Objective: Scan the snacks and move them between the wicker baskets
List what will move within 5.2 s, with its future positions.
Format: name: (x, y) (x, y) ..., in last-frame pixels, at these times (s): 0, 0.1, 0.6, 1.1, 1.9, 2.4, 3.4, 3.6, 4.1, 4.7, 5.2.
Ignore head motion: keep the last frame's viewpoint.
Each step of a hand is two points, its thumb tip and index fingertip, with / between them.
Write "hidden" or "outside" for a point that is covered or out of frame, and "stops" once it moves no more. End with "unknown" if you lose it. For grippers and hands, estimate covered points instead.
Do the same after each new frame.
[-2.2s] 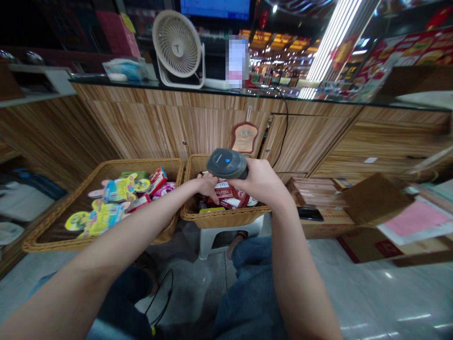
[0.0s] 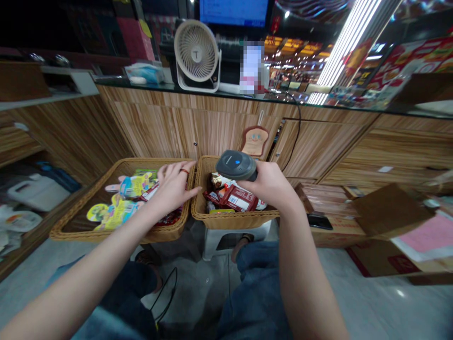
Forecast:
gray barcode scanner: (237, 166) (240, 165) (252, 162) (250, 162) (242, 164) (239, 166) (237, 170) (237, 174) (236, 173) (236, 169) (241, 165)
cone-shaped chocolate snack with yellow tip: (222, 180) (222, 180) (226, 177) (230, 174) (190, 176) (188, 181) (195, 178) (194, 177) (193, 176) (141, 164) (138, 165)
left hand: (199, 186)/(195, 163) (209, 187)/(209, 166) unknown
right hand: (239, 181)/(239, 175) (241, 179)/(241, 174) (250, 176)/(253, 172) (251, 176)/(253, 172) (243, 180)/(243, 174) (241, 181)/(241, 177) (239, 184)/(239, 179) (238, 188)/(239, 183) (238, 186)/(237, 179) (238, 183)/(238, 179) (242, 180)/(242, 175)

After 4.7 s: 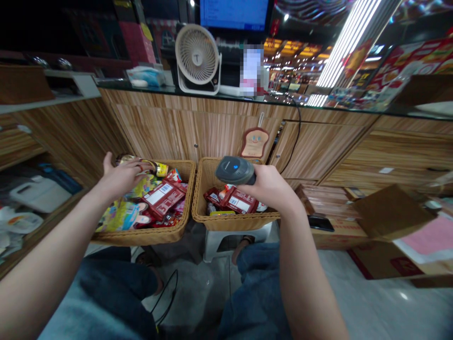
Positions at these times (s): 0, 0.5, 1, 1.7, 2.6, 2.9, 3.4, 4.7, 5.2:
gray barcode scanner: (236, 171) (242, 167) (245, 167) (243, 168) (226, 183) (227, 183) (229, 177) (243, 165) (244, 165)
dark red snack packet: (241, 201) (241, 201) (243, 200) (228, 186) (194, 176) (194, 176) (189, 172) (165, 174) (165, 174)
left hand: (145, 168)/(151, 169) (208, 191)/(215, 182) (227, 210)/(240, 191) (214, 191)/(225, 169) (188, 189)/(185, 163) (188, 189)/(185, 163) (183, 184)/(176, 159) (225, 194)/(238, 180) unknown
right hand: (238, 185)/(239, 181) (243, 182)/(243, 177) (246, 182)/(247, 177) (243, 182)/(244, 176) (227, 197)/(229, 192) (227, 197)/(227, 191) (232, 191)/(230, 183) (244, 180)/(246, 176) (246, 181)/(247, 176)

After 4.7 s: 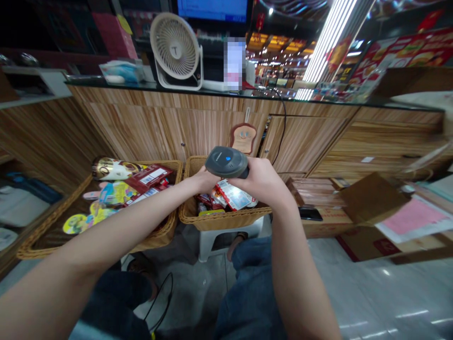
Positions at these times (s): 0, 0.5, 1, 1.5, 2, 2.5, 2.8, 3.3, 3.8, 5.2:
gray barcode scanner: (228, 162) (229, 163) (228, 163) (224, 166) (216, 180) (216, 179) (215, 176) (216, 174) (225, 167) (212, 181)
white, blue and red chocolate box: (236, 195) (233, 194) (231, 194) (172, 177) (161, 181) (162, 181) (152, 182) (154, 200) (158, 212) (158, 212)
white oval snack pack: hidden hidden hidden (230, 198) (230, 198) (230, 198) (230, 198) (230, 198) (235, 195) (166, 181)
right hand: (230, 178)/(231, 174) (232, 179)/(233, 173) (231, 179)/(232, 173) (225, 181)/(227, 175) (221, 193)/(221, 189) (221, 194)/(221, 188) (219, 190)/(221, 186) (221, 188)/(219, 181) (227, 181)/(228, 177) (216, 196)/(216, 190)

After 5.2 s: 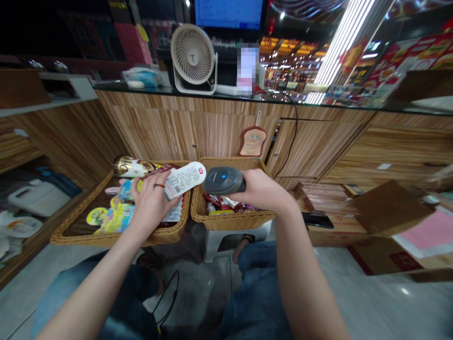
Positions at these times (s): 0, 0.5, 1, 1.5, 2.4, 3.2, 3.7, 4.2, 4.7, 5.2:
gray barcode scanner: (225, 181) (219, 186) (220, 183) (224, 178) (243, 166) (244, 166) (246, 164) (237, 169) stops
white oval snack pack: (184, 179) (181, 181) (172, 179) (171, 196) (176, 191) stops
white and orange Dove box: hidden hidden hidden hidden (241, 193) (241, 188) (222, 171) (183, 168) (183, 169) (162, 153)
left hand: (176, 193)/(172, 171) (178, 193)/(171, 174) (172, 192)/(160, 171) (172, 200)/(156, 185) (241, 209)/(235, 188) (232, 191)/(238, 182) (213, 168)/(209, 167) (179, 173)/(178, 165) (180, 174)/(176, 167) (149, 159)/(143, 151)
right hand: (228, 196)/(228, 190) (222, 202)/(223, 195) (223, 198)/(225, 193) (225, 192)/(222, 183) (244, 181)/(245, 176) (244, 182)/(245, 177) (245, 179)/(246, 174) (236, 184)/(238, 179) (234, 189)/(235, 183) (234, 185)/(235, 179)

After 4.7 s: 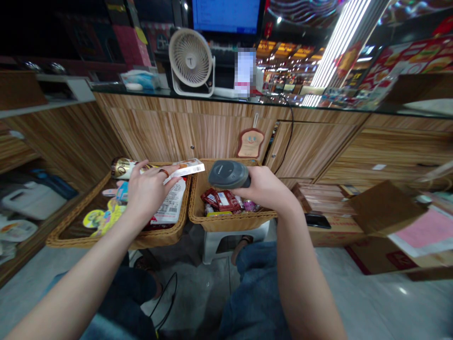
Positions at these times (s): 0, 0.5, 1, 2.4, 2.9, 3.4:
gray barcode scanner: (230, 175) (231, 172) (228, 172) (239, 169) stops
white and orange Dove box: (180, 171) (159, 155) hidden (129, 195) stops
left hand: (178, 176)/(174, 169) (147, 161)/(140, 153) unknown
right hand: (232, 190)/(232, 185) (231, 187)/(232, 181) (229, 186)/(227, 180) (240, 184)/(241, 179) stops

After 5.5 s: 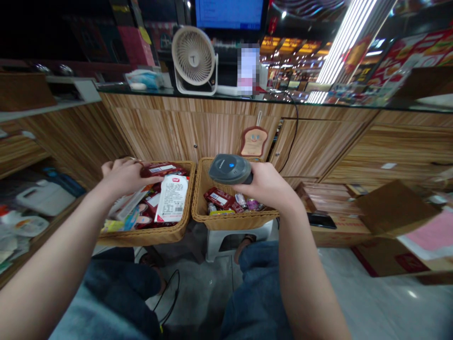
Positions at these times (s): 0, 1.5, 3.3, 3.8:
gray barcode scanner: (231, 170) (240, 166) (226, 178) (258, 174)
dark red snack packet: (219, 198) (227, 193) (182, 178) (150, 190)
left hand: (163, 175)/(148, 165) (217, 196)/(229, 184) (181, 191)/(175, 165) (204, 200)/(206, 188)
right hand: (233, 184)/(234, 180) (241, 181)/(243, 176) (230, 192)/(231, 188) (254, 185)/(257, 186)

